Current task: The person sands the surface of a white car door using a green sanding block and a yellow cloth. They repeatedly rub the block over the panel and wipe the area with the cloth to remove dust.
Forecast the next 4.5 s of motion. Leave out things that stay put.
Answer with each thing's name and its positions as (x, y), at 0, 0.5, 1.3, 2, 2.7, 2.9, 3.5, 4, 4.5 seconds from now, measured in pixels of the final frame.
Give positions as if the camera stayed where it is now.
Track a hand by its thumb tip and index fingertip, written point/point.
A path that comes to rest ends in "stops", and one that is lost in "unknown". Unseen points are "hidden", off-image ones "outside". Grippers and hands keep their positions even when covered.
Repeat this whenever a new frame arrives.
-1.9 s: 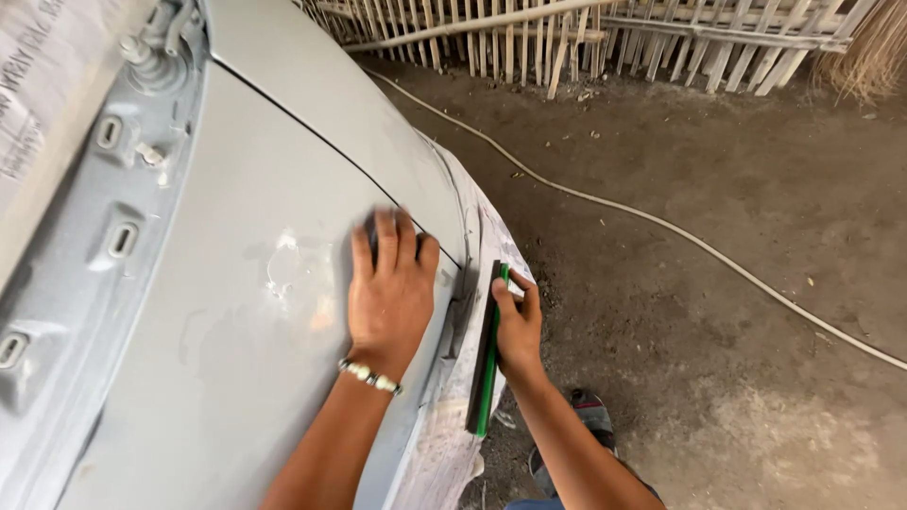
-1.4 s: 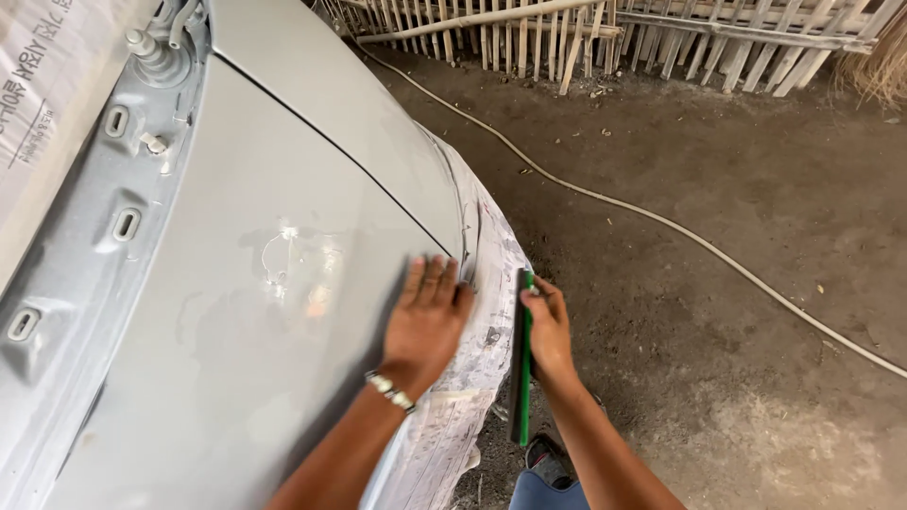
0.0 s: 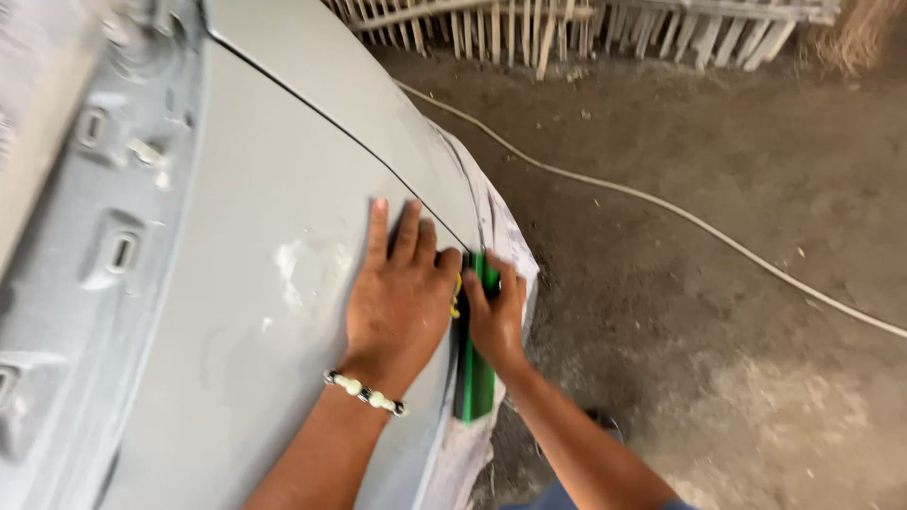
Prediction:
left hand: (441, 281)/(437, 256) (442, 281)/(436, 258) (439, 277)/(433, 258) (434, 282)/(433, 251) (434, 281)/(433, 253) (430, 287)/(431, 252) (442, 288)/(441, 251) (440, 286)/(439, 252) (439, 286)/(447, 239)
right hand: (467, 291)/(484, 268) (461, 286)/(479, 261) (466, 282)/(483, 259) (461, 280)/(479, 255) (464, 271)/(483, 248) (458, 276)/(476, 251) (459, 292)/(467, 255) (459, 277)/(476, 248) (469, 278)/(490, 251)

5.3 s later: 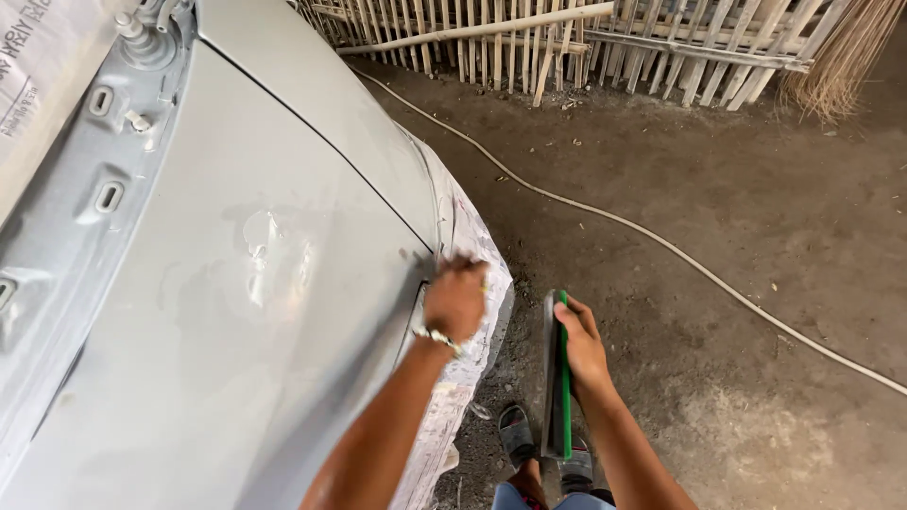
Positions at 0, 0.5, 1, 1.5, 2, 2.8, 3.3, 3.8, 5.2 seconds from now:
green sanding block with sandpaper: (557, 374) (579, 401) (593, 415) (606, 375) (586, 360) (543, 361) (480, 380) (390, 342) (386, 320)
yellow and grey cloth: (522, 321) (577, 341) (590, 337) (630, 334) (376, 271) (505, 324) (411, 308) (283, 285) (316, 311)
left hand: (480, 275)/(482, 267) (590, 334)/(570, 323) (605, 325)/(595, 320) (634, 292)/(630, 321) (390, 294)/(416, 251) (508, 327)/(511, 300) (371, 374)/(362, 352) (286, 285)/(276, 249) (313, 312)/(314, 284)
right hand: (557, 309)/(559, 298) (585, 336)/(574, 330) (585, 344)/(574, 340) (607, 320)/(599, 333) (575, 293)/(551, 314) (552, 300)/(528, 307) (472, 325)/(469, 300) (376, 303)/(408, 267) (382, 274)/(409, 246)

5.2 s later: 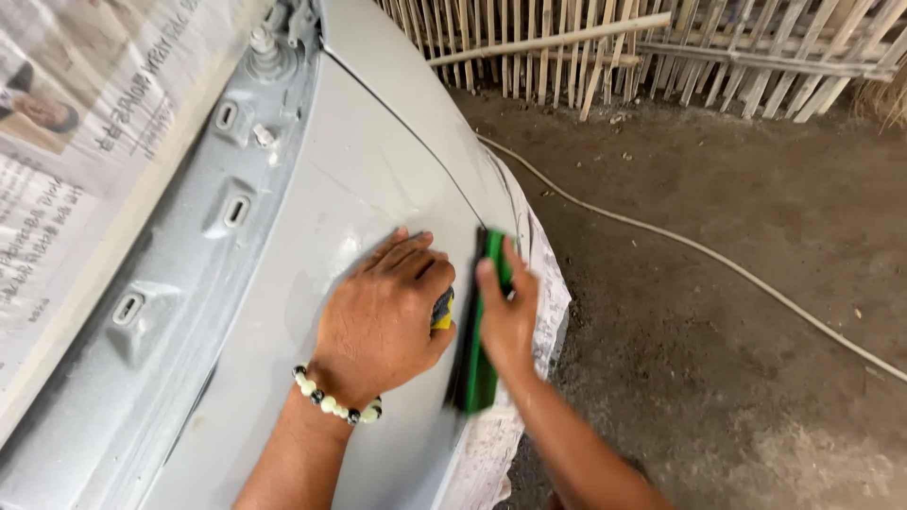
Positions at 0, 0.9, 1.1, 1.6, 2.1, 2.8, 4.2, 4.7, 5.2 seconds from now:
green sanding block with sandpaper: (480, 322) (477, 334) (464, 360) (464, 366) (458, 379) (497, 327) (512, 312) (557, 318) (662, 341)
yellow and grey cloth: (442, 309) (443, 304) (442, 307) (442, 305) (439, 298) (444, 298) (447, 291) (459, 323) (468, 345)
left hand: (438, 309)/(442, 279) (442, 310)/(441, 277) (448, 307)/(442, 275) (444, 303)/(442, 275) (445, 303)/(442, 263) (447, 305)/(447, 264) (445, 297)/(447, 255) (480, 272)/(471, 237) (539, 313)/(542, 290)
right hand: (480, 274)/(505, 245) (468, 307)/(501, 264) (459, 327)/(489, 277) (457, 331)/(486, 277) (450, 345)/(481, 289) (486, 307)/(519, 267) (495, 293)/(532, 252) (559, 285)/(590, 252) (669, 300)/(655, 278)

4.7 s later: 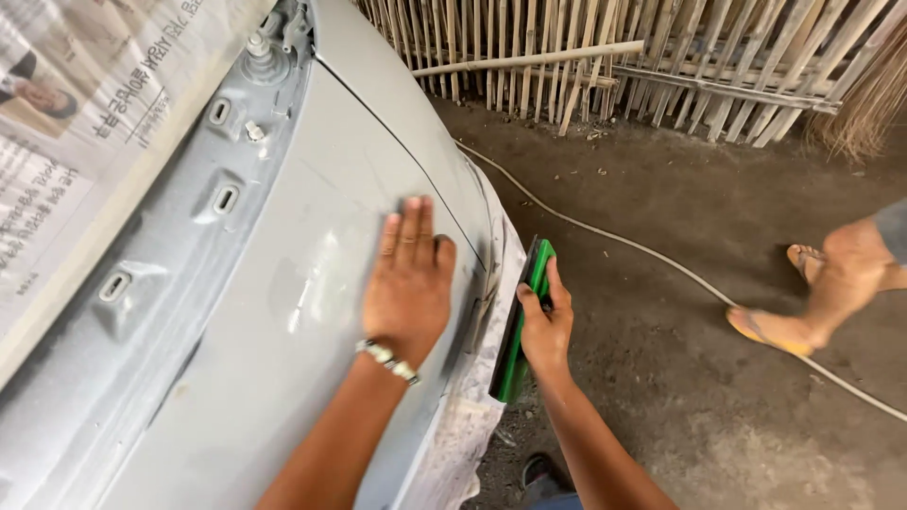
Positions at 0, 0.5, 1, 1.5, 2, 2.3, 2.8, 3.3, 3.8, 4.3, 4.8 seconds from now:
green sanding block with sandpaper: (520, 320) (615, 345) (575, 339) (517, 341) (479, 335) (488, 326) (478, 323) (475, 326) (473, 324) (473, 327) (474, 334)
yellow and grey cloth: (424, 317) (434, 340) (441, 359) (408, 364) hidden hidden hidden hidden hidden hidden hidden
left hand: (446, 272)/(439, 240) (502, 313)/(506, 293) (474, 331)/(467, 303) (456, 338)/(450, 305) (457, 342)/(460, 327) (460, 347)/(465, 313) (465, 348)/(461, 321) (463, 349)/(460, 327) (460, 348)/(458, 306) (461, 355)/(459, 319) (463, 359)/(463, 326)
right hand: (523, 289)/(552, 260) (622, 307)/(612, 287) (586, 300)/(545, 297) (514, 298)/(512, 272) (468, 295)/(490, 258) (471, 280)/(492, 255) (464, 280)/(484, 258) (462, 279)/(482, 261) (462, 277)/(483, 257) (462, 282)/(484, 263) (465, 289)/(485, 273)

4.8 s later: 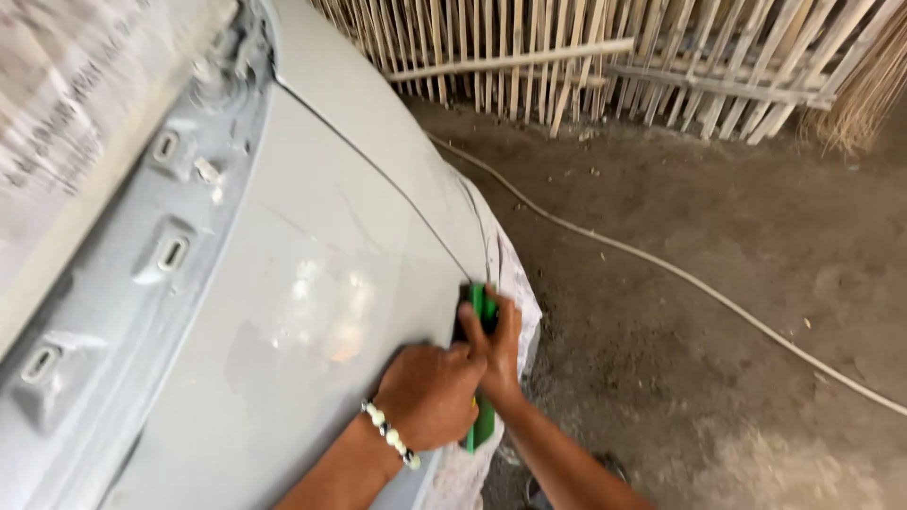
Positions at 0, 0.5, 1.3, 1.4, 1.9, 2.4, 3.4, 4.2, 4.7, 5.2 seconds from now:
green sanding block with sandpaper: (478, 366) (477, 367) (485, 349) (477, 383) (509, 366) (489, 377) (488, 357) (492, 356) (502, 376) (492, 369)
right hand: (465, 317)/(486, 297) (462, 319)/(485, 295) (469, 304)/(493, 283) (464, 312)/(487, 288) (501, 305)/(519, 286) (474, 316)/(492, 296) (475, 308)/(496, 287) (480, 301)/(500, 283) (487, 336)/(507, 306) (479, 349)/(499, 316)

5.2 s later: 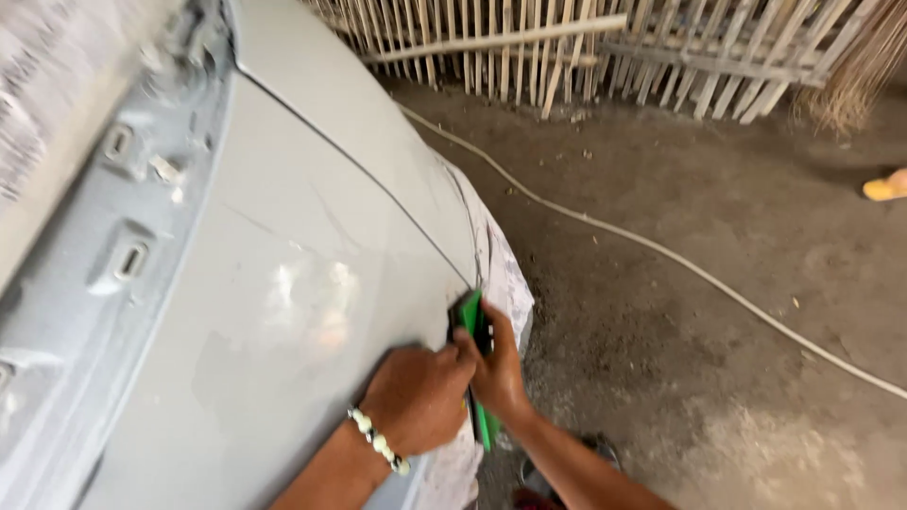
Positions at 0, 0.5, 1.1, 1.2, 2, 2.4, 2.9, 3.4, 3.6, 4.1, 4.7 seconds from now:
green sanding block with sandpaper: (475, 368) (470, 363) (461, 384) (461, 379) (464, 364) (488, 355) (516, 406) (529, 395) (517, 393) (506, 400) (470, 339)
yellow and grey cloth: hidden hidden hidden hidden hidden (463, 403) (480, 422) (478, 452) (471, 478) (455, 467) (453, 445)
left hand: (455, 405)/(457, 378) (455, 403)/(455, 373) (453, 408)/(451, 382) (454, 406)/(452, 381) (454, 403)/(453, 388) (457, 409)/(454, 389) (481, 418)/(527, 368) (533, 464)/(512, 367) (540, 476)/(520, 378) (525, 471)/(502, 387) (494, 457)/(459, 412)
right hand: (460, 348)/(481, 314) (457, 338)/(475, 309) (451, 328)/(470, 308) (448, 336)/(470, 314) (453, 321)/(475, 305) (488, 294)/(496, 281) (522, 324)/(484, 348) (564, 409)/(553, 340) (546, 431)/(538, 350) (512, 428)/(508, 348) (463, 351)/(473, 304)

